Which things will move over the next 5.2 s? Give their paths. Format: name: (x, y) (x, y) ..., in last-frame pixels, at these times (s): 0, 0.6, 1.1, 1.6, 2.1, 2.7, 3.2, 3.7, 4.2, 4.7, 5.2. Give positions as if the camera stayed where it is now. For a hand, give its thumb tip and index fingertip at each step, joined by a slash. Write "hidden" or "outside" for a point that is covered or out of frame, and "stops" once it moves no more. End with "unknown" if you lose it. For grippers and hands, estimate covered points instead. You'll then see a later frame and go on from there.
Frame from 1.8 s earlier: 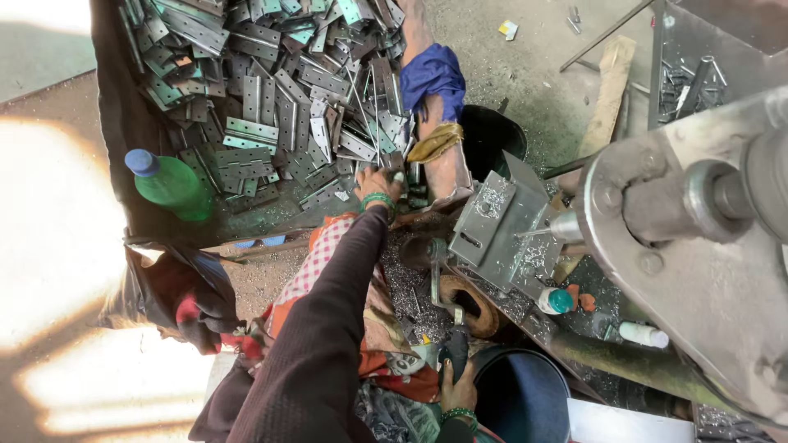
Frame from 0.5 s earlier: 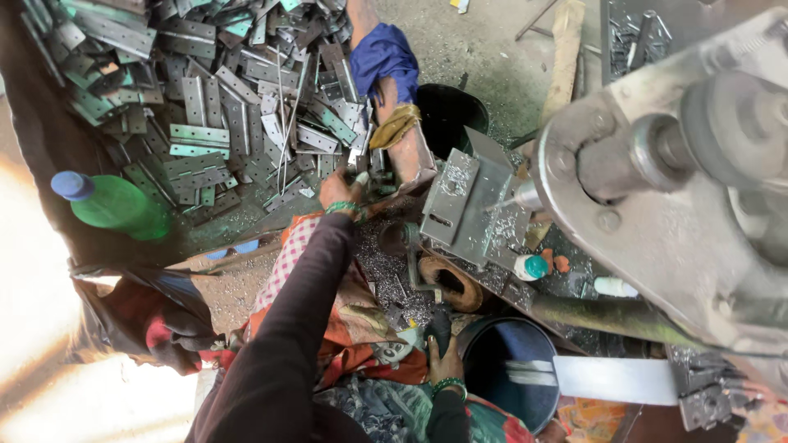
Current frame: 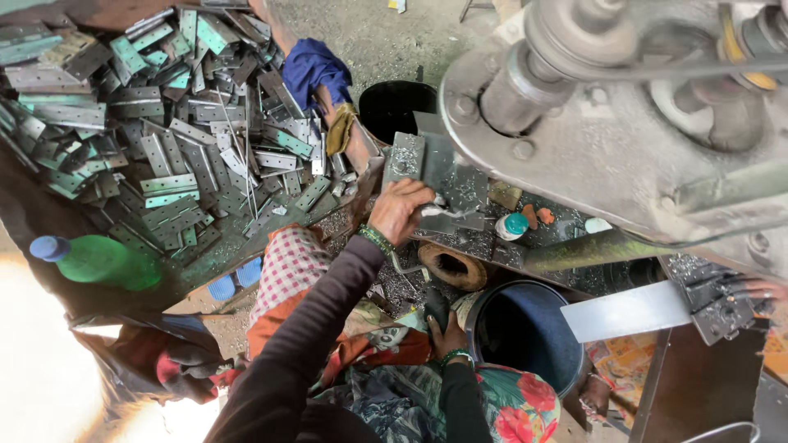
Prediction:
steel hinge: (428, 201) (453, 209) (447, 218) (448, 238) (439, 207) (440, 199) (440, 192) (443, 183) (443, 173) (446, 166) (445, 193)
drill press lever with black grip: (436, 305) (441, 310) (443, 309) (443, 309) (450, 307) (455, 291) (442, 302) (442, 302) (441, 301) (441, 302) (457, 298)
left hand: (419, 211)/(432, 199) (442, 237)/(459, 210) (437, 221)/(456, 209) (422, 257)/(453, 243) (432, 234)/(433, 199) (435, 224)/(436, 196) (429, 221)/(433, 191) (436, 213)/(436, 188) (429, 198)/(436, 172) (436, 181)/(440, 163) (443, 231)/(437, 195)
right hand: (427, 315)/(449, 305) (434, 322)/(454, 313) (436, 319)/(456, 310) (435, 318)/(457, 309) (446, 323)/(467, 308) (452, 311)/(471, 301) (437, 318)/(458, 301) (438, 315)/(459, 300) (438, 311)/(456, 298) (439, 313)/(454, 305) (456, 315)/(475, 302)

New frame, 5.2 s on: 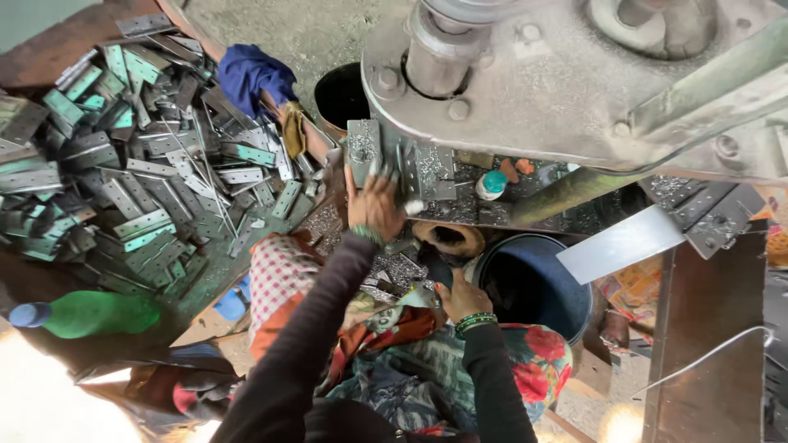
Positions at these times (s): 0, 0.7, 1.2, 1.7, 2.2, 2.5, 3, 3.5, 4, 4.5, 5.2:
steel hinge: (400, 170) (415, 192) (398, 181) (398, 176) (397, 171) (397, 159) (398, 152) (396, 145) (392, 145) (341, 178) hidden
steel hinge: (286, 199) (286, 199) (286, 199) (286, 199) (286, 199) (286, 199) (286, 199) (286, 199) (286, 199) (286, 199) (257, 183)
left hand: (407, 208)/(394, 173) (420, 209)/(414, 190) (396, 197)/(390, 179) (392, 207)/(390, 176) (390, 201)/(389, 182) (392, 190)/(390, 168) (389, 177)/(391, 158) (387, 167)/(390, 144) (381, 181)/(389, 163) (346, 194)/(343, 177) (276, 186)/(265, 170)

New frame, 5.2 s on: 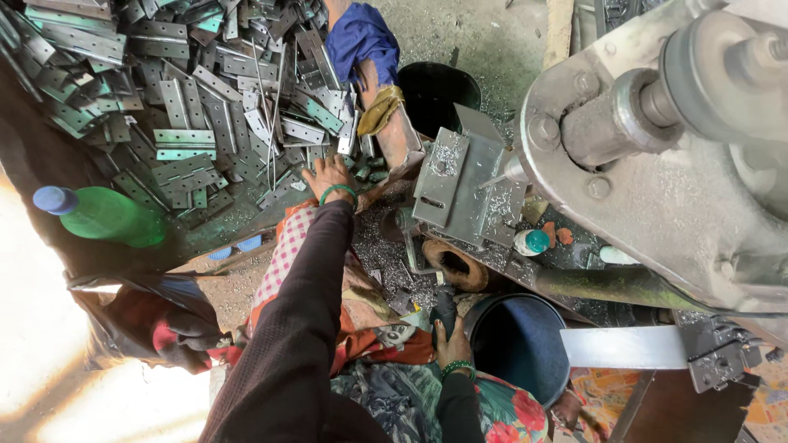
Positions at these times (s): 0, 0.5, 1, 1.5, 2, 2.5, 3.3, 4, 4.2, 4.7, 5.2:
steel hinge: (318, 158) (318, 158) (317, 157) (319, 162) (322, 165) (357, 179) (448, 215) (474, 213) (474, 213) (474, 207) (478, 203)
left hand: (340, 172)/(335, 151) (336, 172)/(331, 157) (334, 168)/(329, 148) (336, 173)/(330, 155) (339, 169)/(338, 158) (358, 184)/(357, 170) (437, 243)/(442, 211) (466, 237)/(471, 199) (464, 241)/(473, 204) (464, 231)/(469, 208) (459, 229)/(468, 208)

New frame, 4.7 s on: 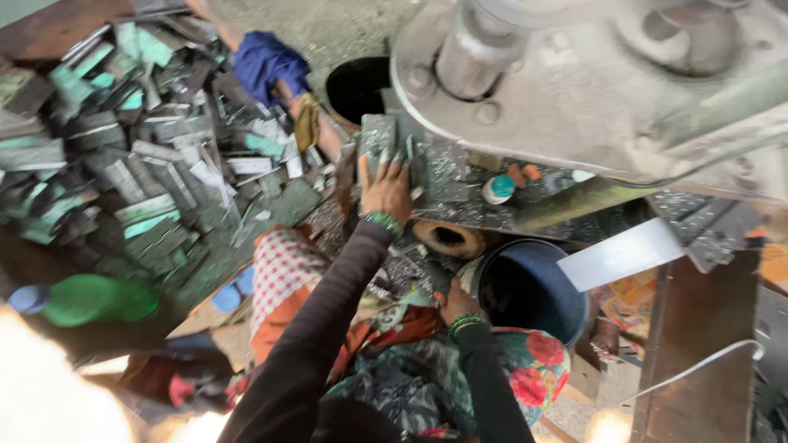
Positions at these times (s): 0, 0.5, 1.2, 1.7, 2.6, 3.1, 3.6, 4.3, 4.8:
steel hinge: (411, 166) (412, 161) (412, 160) (410, 148) (414, 143) (428, 224) (432, 199) (414, 171) (415, 159)
drill press lever with black grip: (440, 279) (440, 276) (438, 280) (437, 277) (446, 265) (447, 273) (446, 273) (437, 275) (439, 275)
left hand: (409, 191)/(406, 169) (402, 191)/(405, 169) (399, 192)/(403, 166) (401, 177)/(402, 152) (409, 167)/(409, 143) (416, 231)/(426, 219) (442, 226)/(430, 203) (403, 200)/(407, 174) (407, 182)/(407, 161)
right hand: (437, 295)/(453, 279) (439, 295)/(455, 274) (436, 298)/(455, 276) (434, 292)/(453, 273) (452, 285)/(468, 272) (448, 291)/(466, 274) (446, 292)/(463, 275) (436, 292)/(456, 276) (440, 287)/(459, 272)

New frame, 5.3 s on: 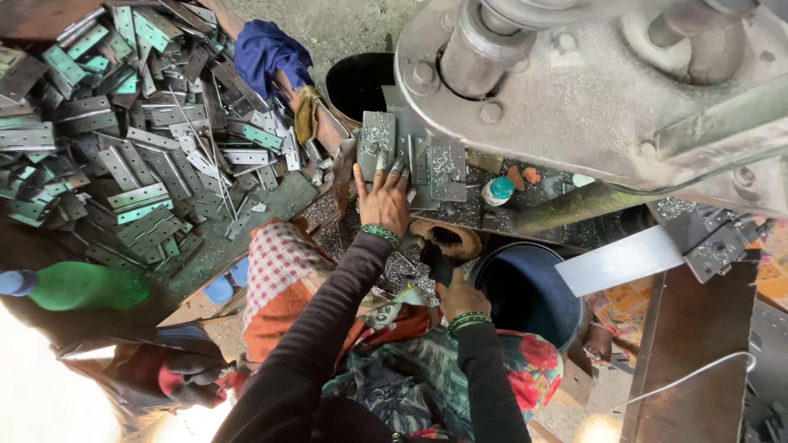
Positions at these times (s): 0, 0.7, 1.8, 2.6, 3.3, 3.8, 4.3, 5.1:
steel hinge: (412, 161) (412, 147) (414, 143) (377, 170) (293, 192) stops
steel hinge: (246, 156) (246, 156) (246, 156) (246, 156) (233, 145) (267, 161) (391, 178) (413, 173)
drill press lever with black grip: (438, 265) (433, 275) (432, 278) (435, 277) (427, 269) (430, 277) (432, 281) (440, 268)
left hand: (400, 194)/(404, 169) (399, 185)/(405, 158) (402, 175)/(405, 151) (381, 185)/(379, 170) (254, 143)/(250, 129) (263, 170)/(262, 150) (386, 204)/(387, 168) (419, 202)/(405, 168)
right hand: (442, 292)/(459, 276) (434, 296)/(453, 277) (433, 291)/(454, 272) (433, 292)/(448, 277) (424, 280)/(440, 270) (424, 284)/(441, 274) (426, 292)/(446, 281) (442, 292)/(463, 277)

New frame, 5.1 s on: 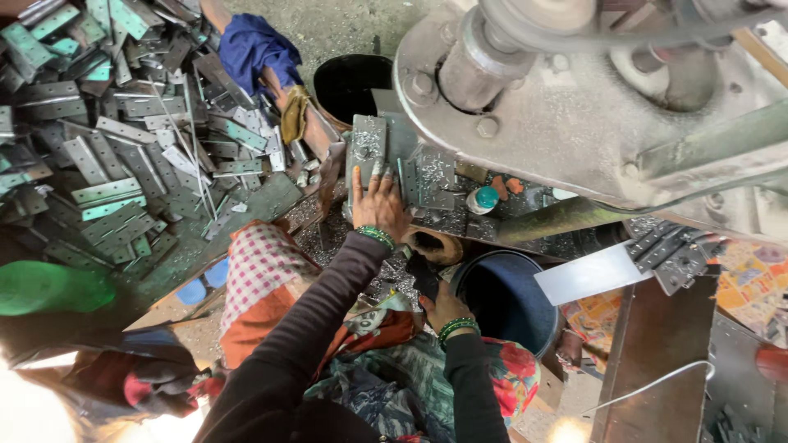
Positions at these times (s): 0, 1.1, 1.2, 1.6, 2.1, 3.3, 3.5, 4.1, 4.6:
steel hinge: (401, 182) (403, 170) (404, 167) (402, 168) (403, 163) (405, 147) (406, 194) (410, 192) (403, 186)
left hand: (407, 212)/(394, 176) (393, 196)/(394, 174) (394, 190)/(395, 171) (394, 194)/(394, 175) (389, 193)/(391, 168) (401, 177)/(399, 144) (399, 236)/(393, 202) (417, 207)/(405, 190) (393, 214)/(393, 197)

